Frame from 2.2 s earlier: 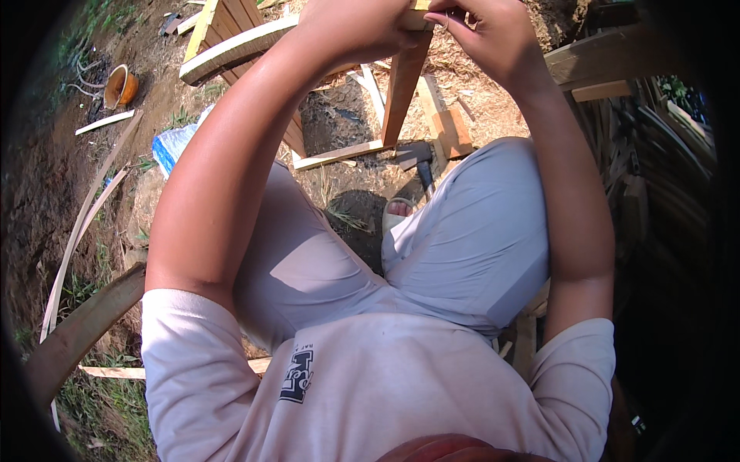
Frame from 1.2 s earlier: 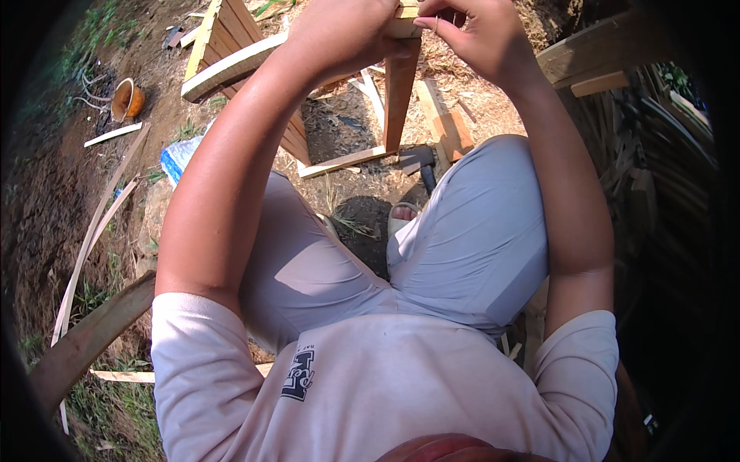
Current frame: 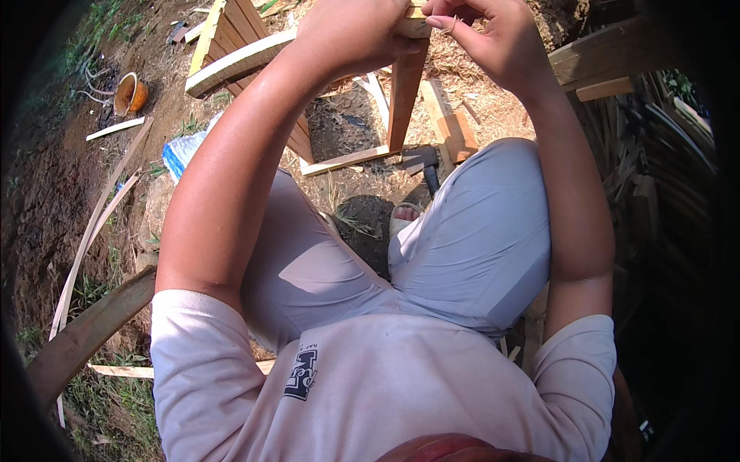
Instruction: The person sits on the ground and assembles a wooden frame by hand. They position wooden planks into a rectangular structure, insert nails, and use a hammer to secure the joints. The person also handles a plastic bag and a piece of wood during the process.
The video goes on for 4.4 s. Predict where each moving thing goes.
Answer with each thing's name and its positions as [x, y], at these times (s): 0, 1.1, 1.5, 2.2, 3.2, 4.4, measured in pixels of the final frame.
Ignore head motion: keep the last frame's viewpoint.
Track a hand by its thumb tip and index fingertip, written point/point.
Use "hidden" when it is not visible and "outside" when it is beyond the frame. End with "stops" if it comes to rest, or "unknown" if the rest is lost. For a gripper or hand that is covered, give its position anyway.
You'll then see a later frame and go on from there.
wooden chair frame: [314, 58] [308, 61] [306, 63] [308, 63] [326, 50] [330, 48]
bent metal nail: [452, 24] [449, 26] [442, 27] [441, 28] [457, 1] [429, 2]
left hand: [421, 40]/[403, 25] [392, 39]/[382, 23] [393, 36]/[382, 22] [401, 44]/[387, 19] [400, 50]/[367, 24] [400, 48]/[378, 17]
right hand: [447, 22]/[448, 13] [446, 22]/[444, 10] [444, 19]/[442, 9] [438, 20]/[437, 10] outside outside

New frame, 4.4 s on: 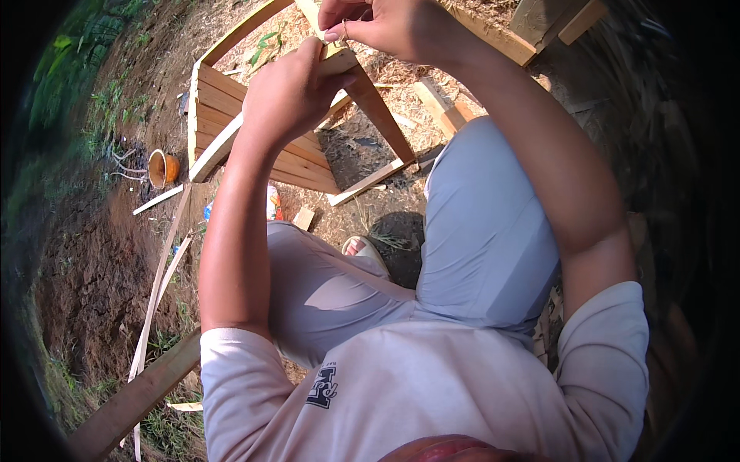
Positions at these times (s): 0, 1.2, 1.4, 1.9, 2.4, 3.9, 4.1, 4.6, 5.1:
wooden chair frame: [298, 99] [283, 106] [279, 110] [279, 110] [279, 110] [278, 112] [280, 103] [290, 97] [290, 91]
left hand: [352, 78]/[321, 58] [320, 48]/[322, 24] [325, 46]/[323, 29] [336, 42]/[333, 33] [328, 35]/[328, 33] [328, 52]/[323, 26] [336, 79]/[315, 37] [350, 89]/[308, 79] [356, 88]/[314, 76]
right hand: [342, 26]/[331, 18] [339, 32]/[329, 26] [340, 31]/[327, 25] [358, 23]/[329, 18] [362, 24]/[328, 14] [346, 26]/[334, 23] [340, 27]/[332, 24] unknown

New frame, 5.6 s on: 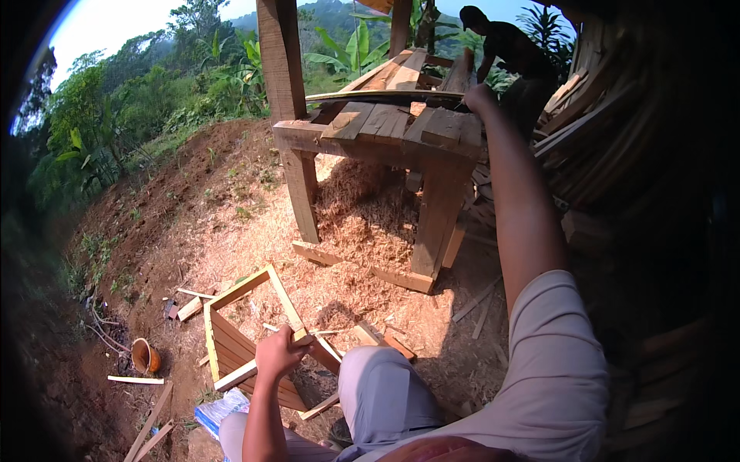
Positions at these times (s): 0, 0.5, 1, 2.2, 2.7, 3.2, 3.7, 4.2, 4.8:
wooden chair frame: [271, 344] [260, 345] [257, 346] [257, 343] [258, 351] [257, 363] [262, 360] [262, 361] [267, 364]
left hand: [309, 351]/[285, 344] [305, 353]/[281, 344] [301, 355]/[277, 348] [299, 356]/[272, 351] [300, 355]/[278, 346] [292, 355]/[282, 341] [297, 350]/[290, 332] [307, 340]/[290, 332] [297, 343]/[290, 325]
right hand: [455, 99]/[463, 97] [457, 109]/[460, 107] [450, 114]/[451, 113] [431, 116]/[427, 114] [438, 106]/[434, 104] unknown

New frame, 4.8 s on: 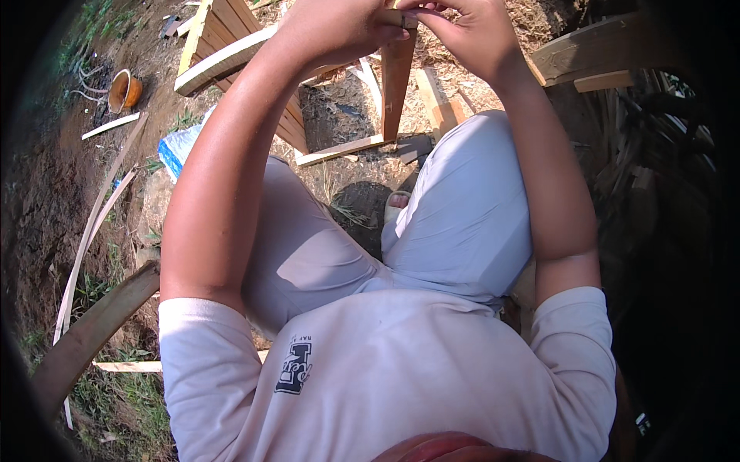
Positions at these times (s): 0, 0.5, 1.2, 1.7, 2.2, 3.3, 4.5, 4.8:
wooden chair frame: [306, 52] [308, 50] [304, 39] [307, 19] [309, 8] [351, 16] [320, 12] [299, 20]
straight metal nail: [404, 18] [401, 19] outside outside outside outside outside outside
left hand: [385, 31]/[387, 1] [401, 39]/[392, 5] [394, 42]/[375, 17] [372, 23]/[376, 5] outside outside outside/[369, 1] [392, 5]/[387, 4]
right hand: [420, 13]/[408, 2] [424, 11]/outside outside outside outside [585, 66]/[585, 47] [432, 191]/[434, 191] [450, 189]/[452, 189]

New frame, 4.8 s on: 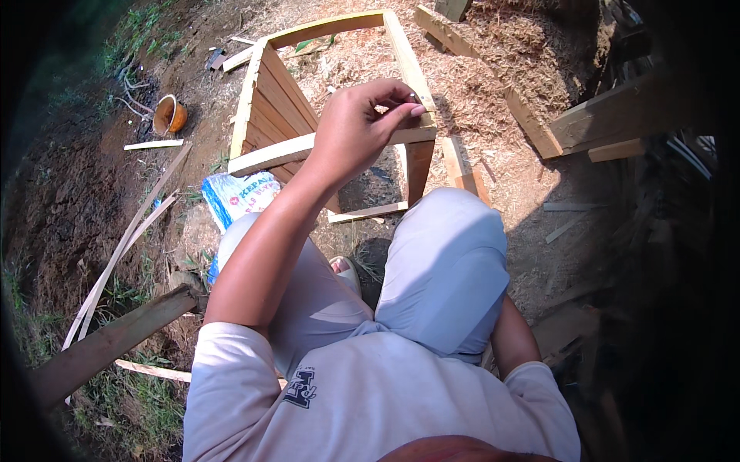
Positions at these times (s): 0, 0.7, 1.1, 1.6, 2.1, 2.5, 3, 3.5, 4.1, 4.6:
wooden chair frame: [335, 118] [332, 126] [332, 129] [334, 126] [334, 125] [333, 127] [330, 130] [361, 113] [332, 123] [331, 128]
hatchet with dark handle: hidden [506, 186] [539, 146] [505, 114] [495, 88] [509, 86] [569, 142] [523, 256] [522, 238] [522, 238]
small reddish wood block: [473, 185] [473, 185] [473, 185] [473, 185] [473, 185] [473, 185] [473, 185] [473, 185] [473, 189] [425, 220]
straight metal nail: [416, 102] [426, 101] [435, 99] [437, 101] [435, 101] [433, 105] [436, 99] [383, 101] [324, 69] hidden
left hand: [415, 108]/[411, 104] [427, 107]/[421, 105] [433, 106]/[427, 101] [433, 112]/[427, 106] [432, 112]/[427, 108] [430, 116]/[426, 109] [429, 112]/[426, 107] [388, 108]/[393, 109] [329, 81]/[333, 82] [347, 70]/[340, 76]
right hand: [467, 252]/[469, 252] [507, 222]/[507, 223] [556, 200]/[551, 198] [542, 176]/[547, 137] [539, 156]/[539, 113] [546, 162]/[546, 115] [576, 208]/[581, 183] [514, 276]/[522, 277] [468, 215]/[479, 189] [436, 247]/[432, 222]

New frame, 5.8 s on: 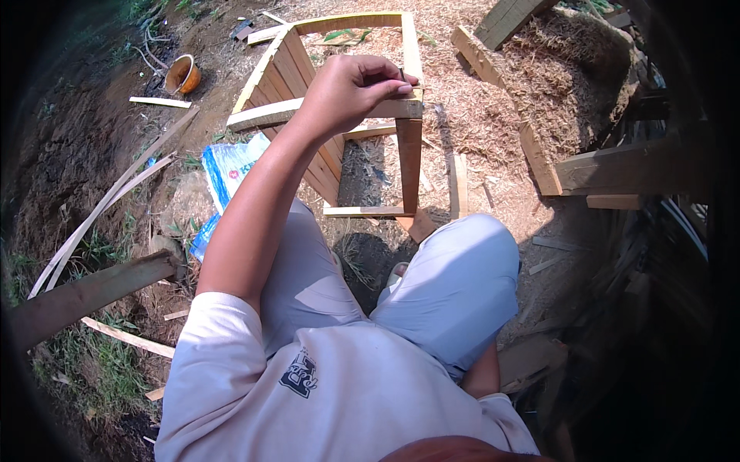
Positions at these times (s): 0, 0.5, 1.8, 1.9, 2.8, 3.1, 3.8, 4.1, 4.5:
hatchet with dark handle: hidden [518, 317] [494, 58] [497, 47] [498, 40] [503, 27] [507, 28] [512, 52] [530, 143]
straight metal nail: [404, 77] [423, 74] [433, 81] [433, 82] [431, 84] [431, 81] [430, 82] [430, 83] [432, 93]
left hand: [406, 86]/[404, 89] [417, 87]/[416, 83] [426, 91]/[422, 92] [427, 92]/[422, 93] [420, 92]/[419, 90] [419, 91]/[419, 88] [425, 93]/[421, 90] [422, 100]/[418, 80] [436, 142]/[392, 103]
right hand: [460, 285]/[469, 283] [511, 293]/[510, 297] [519, 93]/[533, 74] [520, 88]/[533, 71] [514, 84]/[529, 69] [518, 73]/[530, 65] [524, 69]/[539, 62] [521, 111]/[535, 107] [522, 214]/[522, 208]

